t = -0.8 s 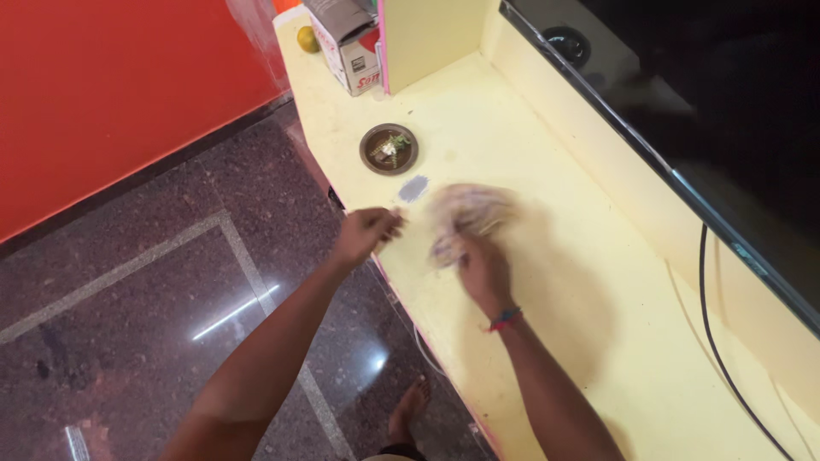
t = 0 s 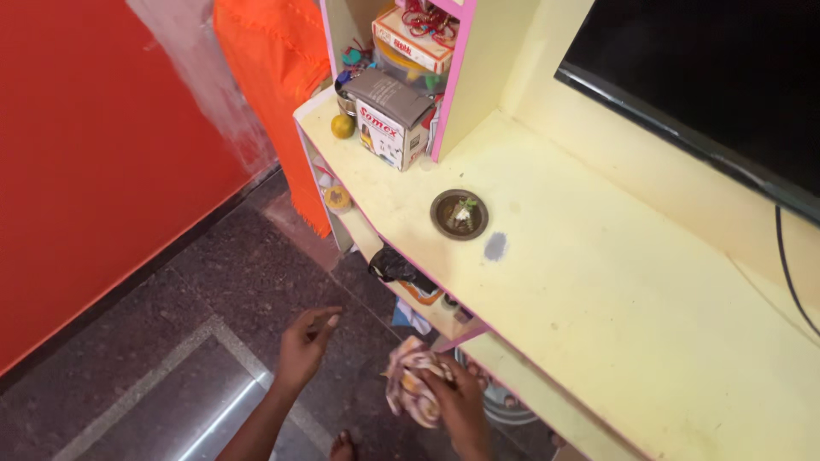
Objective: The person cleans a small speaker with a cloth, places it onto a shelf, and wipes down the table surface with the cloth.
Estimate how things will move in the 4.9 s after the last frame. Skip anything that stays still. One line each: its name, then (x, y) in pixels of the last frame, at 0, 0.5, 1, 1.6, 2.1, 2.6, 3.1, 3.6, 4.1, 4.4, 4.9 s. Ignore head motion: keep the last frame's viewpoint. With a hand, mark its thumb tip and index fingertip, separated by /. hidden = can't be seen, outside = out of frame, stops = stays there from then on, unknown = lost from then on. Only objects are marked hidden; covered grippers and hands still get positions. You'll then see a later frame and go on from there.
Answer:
checkered cloth: (415, 380) (448, 290) (533, 293) (580, 236) (786, 388) (615, 281) (608, 341) (695, 404) (760, 456) outside outside
left hand: (336, 319)/(336, 311) (449, 280)/(448, 270) (513, 282)/(529, 264) (558, 249)/(548, 213) (580, 265)/(579, 226) (565, 263)/(570, 229) (573, 275)/(585, 243) (722, 371)/(726, 352) (737, 414)/(736, 392) (651, 392)/(666, 359) (701, 385)/(706, 356)
right hand: (426, 371)/(427, 355) (474, 325)/(501, 306) (525, 310)/(557, 287) (567, 257)/(583, 248) (689, 315)/(725, 321) (608, 304)/(621, 290) (588, 350)/(606, 337) (656, 385)/(673, 373) (768, 437)/(801, 437) outside outside

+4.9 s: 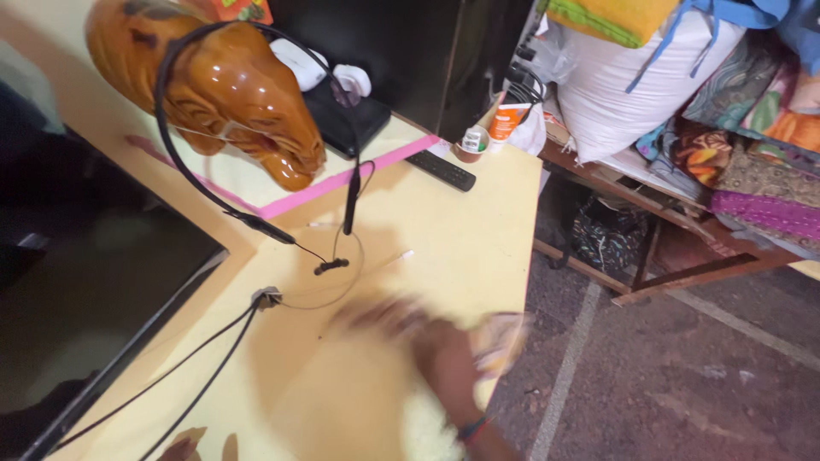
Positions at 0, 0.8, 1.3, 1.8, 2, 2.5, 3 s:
checkered cloth: (429, 330) (455, 277) outside outside outside outside outside
left hand: (229, 432)/(197, 410) outside outside outside outside outside outside
right hand: (424, 338)/(428, 317) (441, 287)/(442, 275) outside outside outside outside outside

